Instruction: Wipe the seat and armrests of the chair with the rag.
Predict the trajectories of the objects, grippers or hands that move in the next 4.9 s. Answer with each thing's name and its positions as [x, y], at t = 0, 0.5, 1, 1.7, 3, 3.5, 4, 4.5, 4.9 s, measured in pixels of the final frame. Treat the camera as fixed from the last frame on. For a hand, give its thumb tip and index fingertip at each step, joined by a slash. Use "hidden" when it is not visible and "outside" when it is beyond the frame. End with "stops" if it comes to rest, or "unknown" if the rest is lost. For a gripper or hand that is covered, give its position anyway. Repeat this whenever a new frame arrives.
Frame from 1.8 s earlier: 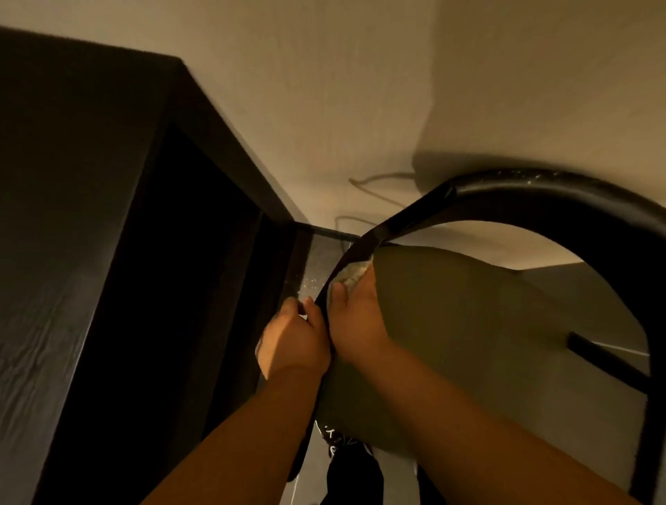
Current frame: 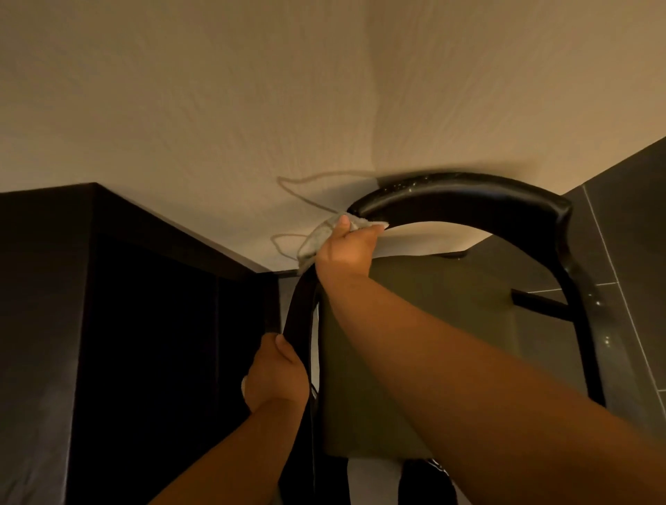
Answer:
light grey rag: [327, 235] [352, 214] [358, 209] [380, 209] [416, 198] [438, 203] [462, 209] [485, 189] [504, 197]
left hand: [277, 336]/[285, 352] [325, 257]/[319, 263] [322, 256]/[320, 265] [325, 250]/[321, 265] [322, 252]/[320, 266] [322, 251]/[318, 266] [334, 238]/[325, 231] [416, 225]/[432, 176] [409, 236]/[439, 172]
right hand: [349, 218]/[381, 223] [380, 191]/[407, 214] [388, 205]/[408, 210] [411, 179]/[430, 213] [453, 180]/[463, 220] unknown

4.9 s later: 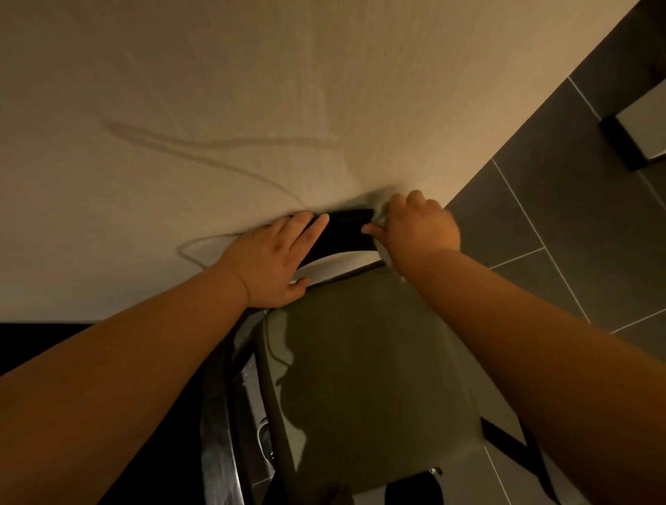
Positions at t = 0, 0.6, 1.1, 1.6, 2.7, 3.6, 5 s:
light grey rag: [385, 224] [410, 227] [412, 235] [418, 240] [482, 287] [491, 301] [511, 341]
left hand: [306, 281]/[316, 215] [311, 283]/[318, 213] [316, 281]/[318, 213] [313, 279]/[317, 211] [454, 232]/[420, 224] [452, 230]/[419, 221] [447, 230]/[417, 218]
right hand: [365, 221]/[397, 208] [397, 223]/[420, 213] [393, 228]/[420, 214] [399, 236]/[429, 222] [470, 294]/[495, 293] [479, 315]/[504, 306] [490, 344]/[528, 339]

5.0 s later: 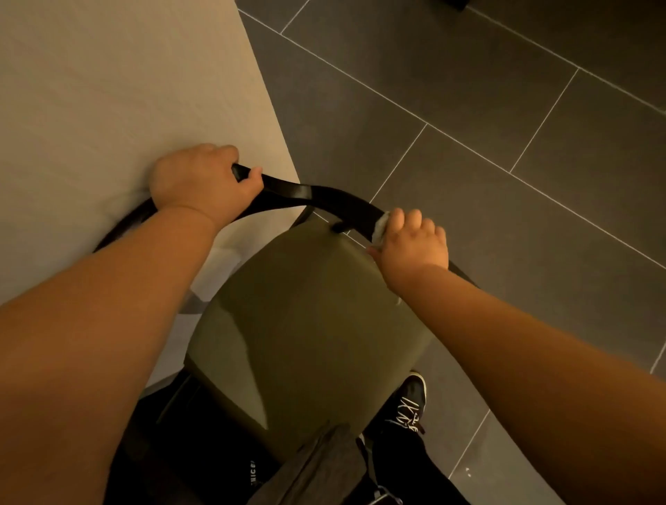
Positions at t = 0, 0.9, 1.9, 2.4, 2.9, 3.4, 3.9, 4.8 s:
light grey rag: [382, 229] [417, 252] [452, 278] [518, 345] [562, 395] [497, 416] outside hidden
left hand: [253, 167]/[224, 172] [419, 225]/[391, 229] [417, 226]/[388, 234] [435, 329]/[421, 299] [373, 382]/[354, 347] outside outside unknown
right hand: [366, 244]/[396, 217] [396, 265]/[430, 250] [443, 275]/[450, 264] [506, 339]/[532, 343] [530, 392]/[561, 346] [457, 435]/[480, 332] outside unknown

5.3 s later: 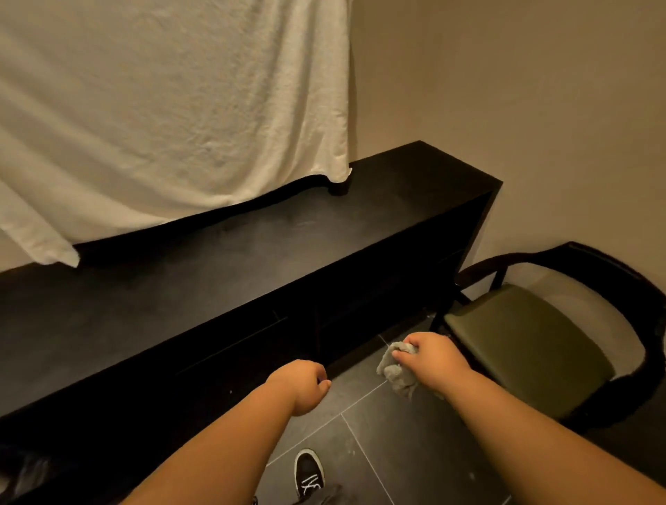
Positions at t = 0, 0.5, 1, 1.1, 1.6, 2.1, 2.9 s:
light grey rag: [399, 368] [225, 442] outside outside outside outside outside
left hand: [328, 379]/[323, 381] [123, 471]/[127, 469] outside outside outside outside outside
right hand: [393, 352]/[401, 359] [216, 419]/[225, 425] outside outside outside outside outside

